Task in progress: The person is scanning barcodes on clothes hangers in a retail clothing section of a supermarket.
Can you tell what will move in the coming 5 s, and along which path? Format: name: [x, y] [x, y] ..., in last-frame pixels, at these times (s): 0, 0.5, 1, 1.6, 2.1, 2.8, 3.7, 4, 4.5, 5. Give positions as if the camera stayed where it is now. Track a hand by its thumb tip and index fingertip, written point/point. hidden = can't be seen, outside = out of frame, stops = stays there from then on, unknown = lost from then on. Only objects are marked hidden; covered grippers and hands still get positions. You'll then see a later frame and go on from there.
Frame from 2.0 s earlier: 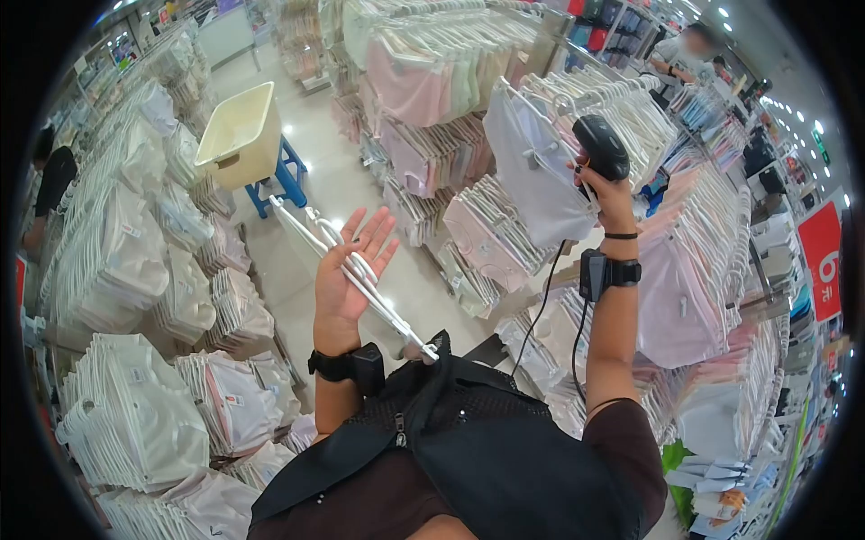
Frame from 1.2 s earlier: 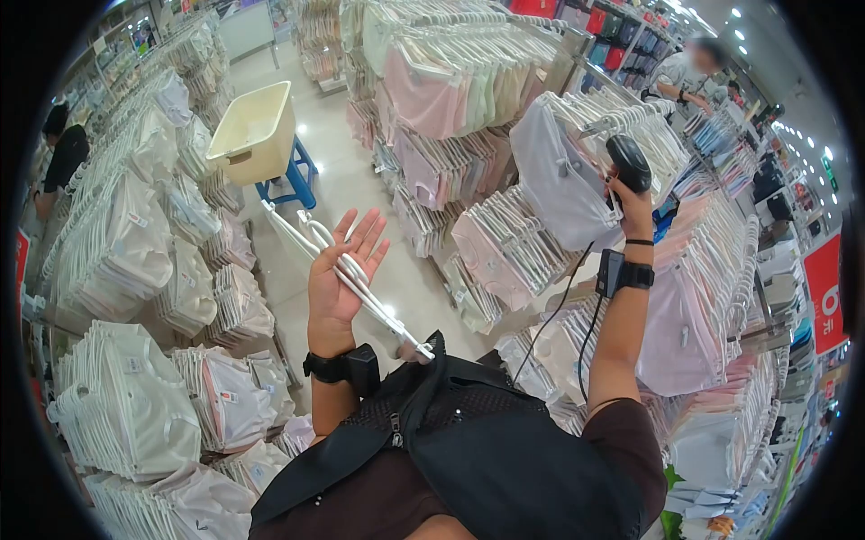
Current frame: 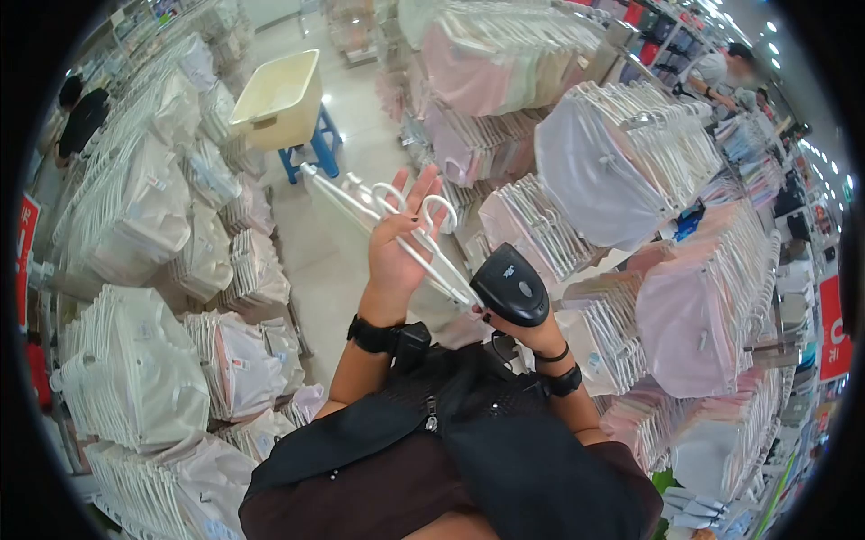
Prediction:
black barcode scanner: [511, 285] [615, 229] [672, 193] [705, 254] [524, 287] [556, 265] [673, 215] [687, 213] [682, 236] [694, 291]
pale pink underwear on a hanger: [430, 259] [516, 227] [593, 175] [607, 183] [607, 183] [607, 183] [607, 183] hidden hidden hidden
pale green underwear on a hanger: [372, 235] [405, 239] [396, 253] [400, 246] [419, 248] [465, 259] [552, 197] [573, 182] [581, 192] [588, 185]
left hand: [413, 222]/[410, 171] [433, 216]/[456, 205] [417, 220]/[425, 212] [423, 211]/[437, 202] [451, 209]/[465, 202] [475, 227]/[502, 225] [419, 224]/[455, 194] unknown
right hand: [487, 322]/[487, 282] [589, 248]/[590, 228] [646, 202]/[652, 186] [676, 250]/[685, 241] [505, 319]/[513, 286] [527, 286]/[539, 267] [640, 211]/[660, 201] [655, 205]/[681, 198] [658, 229]/[684, 221] [670, 276]/[679, 271]

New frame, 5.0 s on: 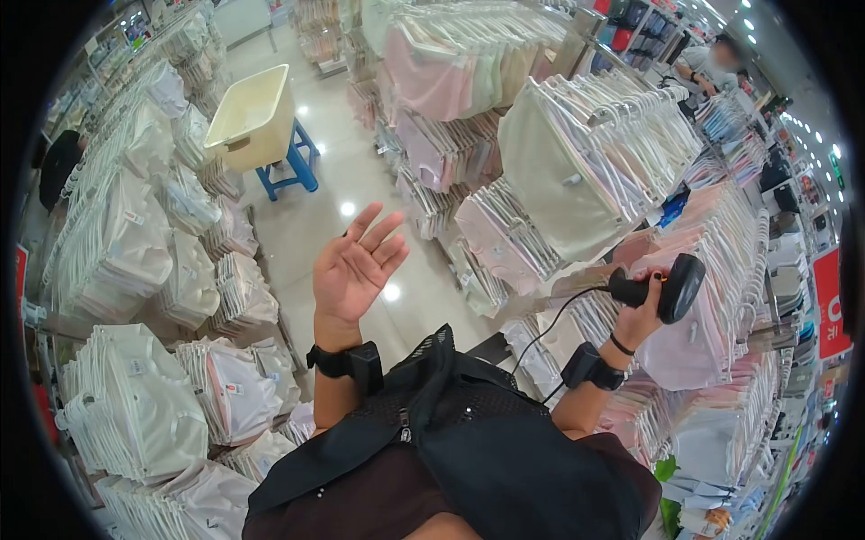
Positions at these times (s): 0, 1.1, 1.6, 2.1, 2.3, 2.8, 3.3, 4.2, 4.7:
black barcode scanner: [679, 288] [636, 304] [614, 305] [648, 402] [663, 421] [689, 462] [679, 501] [695, 520] [705, 505]
left hand: [341, 239]/[376, 204] [272, 251]/[273, 237] [290, 258]/[296, 247] [405, 284]/[412, 277] [470, 328]/[476, 320] [594, 458]/[598, 450] [591, 506]/[597, 499] [726, 480]/[732, 462] [745, 473]/[753, 456]
right hand: [652, 275]/[662, 268] [599, 302]/[615, 285] [584, 304]/[600, 289] [622, 403]/[640, 394] [643, 424]/[659, 416] [674, 475]/[687, 459] [661, 509]/[671, 498] [689, 532]/[694, 514] [699, 522]/[701, 499]

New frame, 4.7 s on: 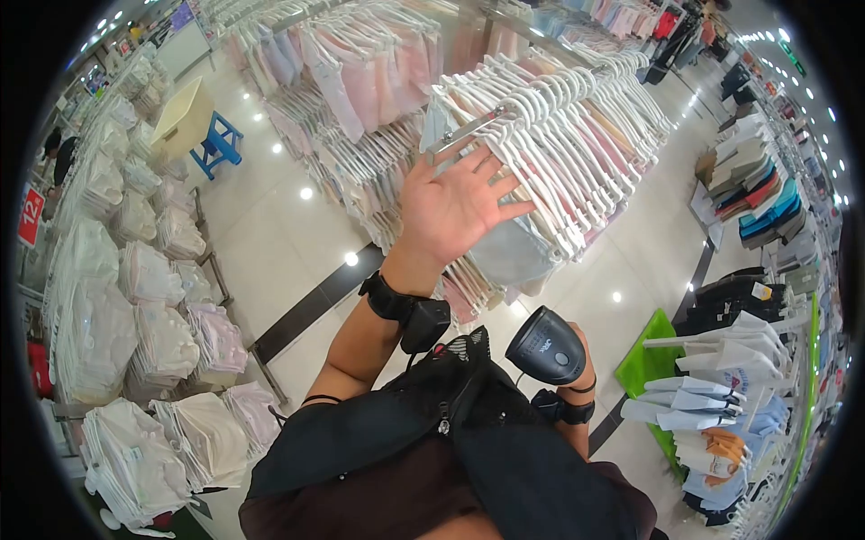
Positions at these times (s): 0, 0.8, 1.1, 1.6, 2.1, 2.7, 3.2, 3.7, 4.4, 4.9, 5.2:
black barcode scanner: [546, 346] [554, 347] [554, 345] [555, 345] [556, 347] [555, 342] [536, 325] [523, 305] [526, 290] [542, 299] [558, 313]
bunch of pastel underwear on white hangers: [497, 227] [497, 227] [497, 227] [497, 227] [495, 226] [472, 202] [410, 227] [421, 234] [413, 233] [419, 231] [470, 221]
left hand: [444, 144]/[510, 136] [427, 146]/[498, 133] [436, 147]/[505, 139] [426, 144]/[501, 137] [430, 144]/[506, 135] [393, 139]/[470, 131] [392, 218]/[413, 199] [392, 217]/[424, 204] [377, 210]/[412, 195] [424, 203]/[438, 201] [455, 167]/[480, 153]
right hand: [540, 388]/[533, 330] [546, 373]/[546, 338] [545, 374]/[546, 336] [548, 373]/[549, 334] [547, 383]/[548, 333] [546, 373]/[546, 333] [525, 354]/[532, 318] [502, 335]/[509, 304] [508, 324]/[514, 289] [520, 327]/[526, 304] [534, 341]/[542, 314]

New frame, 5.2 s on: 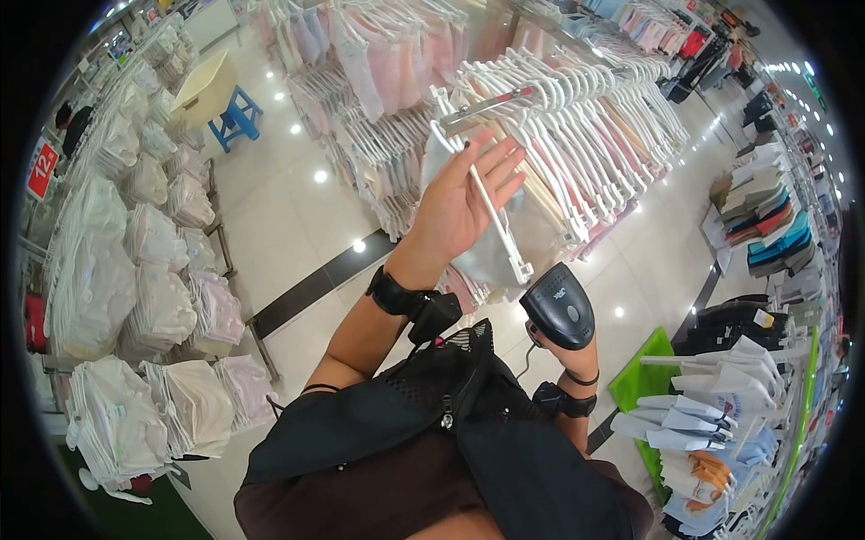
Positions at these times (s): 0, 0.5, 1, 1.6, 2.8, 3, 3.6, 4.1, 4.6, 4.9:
black barcode scanner: [558, 306] [555, 318] [511, 317] [466, 285] [349, 227] [378, 183] [411, 96] [374, 90] [299, 81] [287, 78]
bunch of pastel underwear on white hangers: [480, 209] [450, 191] [374, 222] [319, 217] [219, 191] [241, 142] [312, 48] [268, 60] [231, 63] [223, 67]
left hand: [469, 144]/[495, 135] [427, 134]/[453, 124] [333, 177]/[367, 165] [300, 182]/[324, 167] [211, 176]/[218, 169] [237, 117]/[254, 105] [314, 23]/[326, 10] [267, 37]/[270, 34] [219, 50]/[236, 38] [215, 57]/[230, 45]
right hand: [531, 332]/[542, 306] [535, 342]/[553, 309] [508, 354]/[505, 317] [449, 319]/[452, 288] [336, 260]/[339, 233] [358, 212]/[367, 187] [384, 123]/[399, 95] [356, 114]/[365, 94] [290, 98]/[295, 83] [277, 96]/[283, 82]

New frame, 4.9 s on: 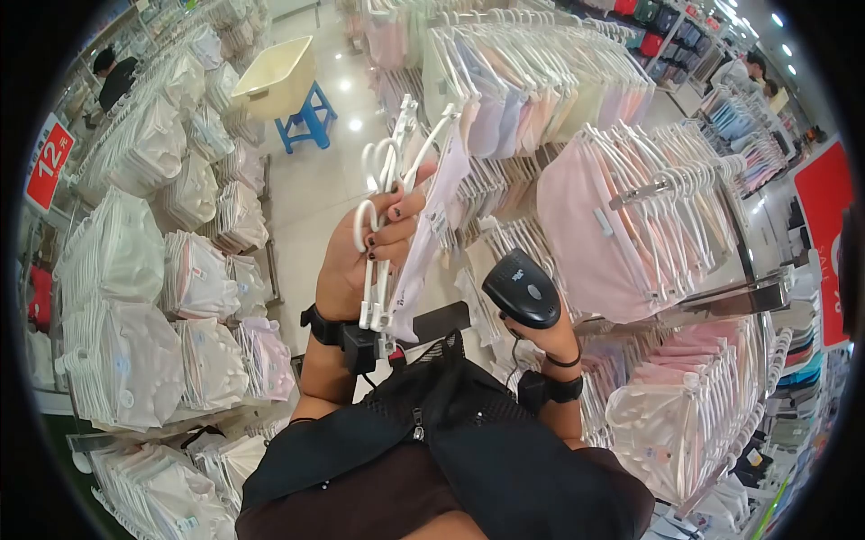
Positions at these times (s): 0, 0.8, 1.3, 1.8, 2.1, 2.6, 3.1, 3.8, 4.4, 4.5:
black barcode scanner: [522, 289] [477, 286] [504, 229] [508, 189] [473, 159] [374, 122] [362, 115] [389, 60] [394, 44] [392, 42]
pale green underwear on a hanger: [441, 84] [441, 84] [441, 84] [449, 87] [403, 105] [326, 98] hidden hidden hidden hidden
bunch of pastel underwear on white hangers: [411, 223] [320, 206] [386, 123] [406, 68] [375, 65] [293, 63] [281, 78] [350, 21] [351, 5] [350, 5]
left hand: [396, 195]/[431, 176] [302, 171]/[331, 160] [387, 87]/[403, 77] [410, 43]/[422, 31] [377, 37]/[393, 32] [295, 40]/[297, 38] [285, 58]/[302, 47] [350, 3]/outside outside outside
right hand: [504, 321]/[511, 288] [453, 314]/[464, 290] [488, 255]/[499, 218] [499, 197]/[504, 177] [462, 166]/[468, 149] [366, 149]/[366, 120] [344, 135]/[355, 119] [377, 68]/[386, 61] [383, 51]/[393, 45] [381, 49]/[390, 42]

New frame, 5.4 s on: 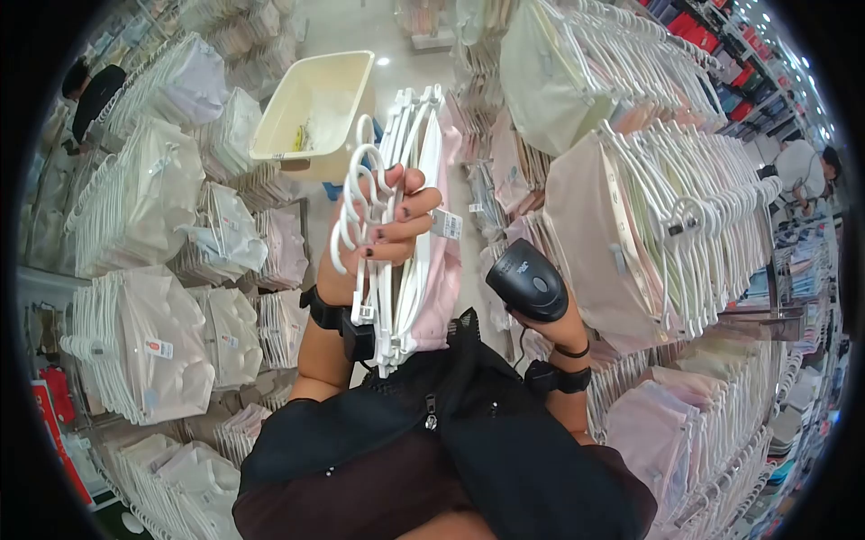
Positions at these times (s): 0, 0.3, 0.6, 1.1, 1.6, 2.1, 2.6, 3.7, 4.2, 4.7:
black barcode scanner: [527, 281] [500, 262] [499, 251] [541, 229] [568, 193] [560, 160] [484, 77] [464, 43] [496, 18] [500, 18]
bunch of pastel underwear on white hangers: [403, 229] [373, 188] [386, 140] [485, 74] [514, 37] [496, 7] outside outside outside outside
left hand: [394, 170]/[407, 189] [375, 143]/[415, 129] [396, 102]/[423, 76] [496, 37]/[514, 31] [525, 13]/[548, 14] outside outside outside outside outside
right hand: [508, 315]/[514, 286] [479, 298]/[491, 255] [472, 279]/[487, 248] [519, 266]/[536, 218] [534, 247]/[549, 209] [572, 132]/[579, 122] [474, 88]/[482, 76] [442, 53]/[460, 43] [484, 21]/[491, 22] [487, 23]/[493, 19]

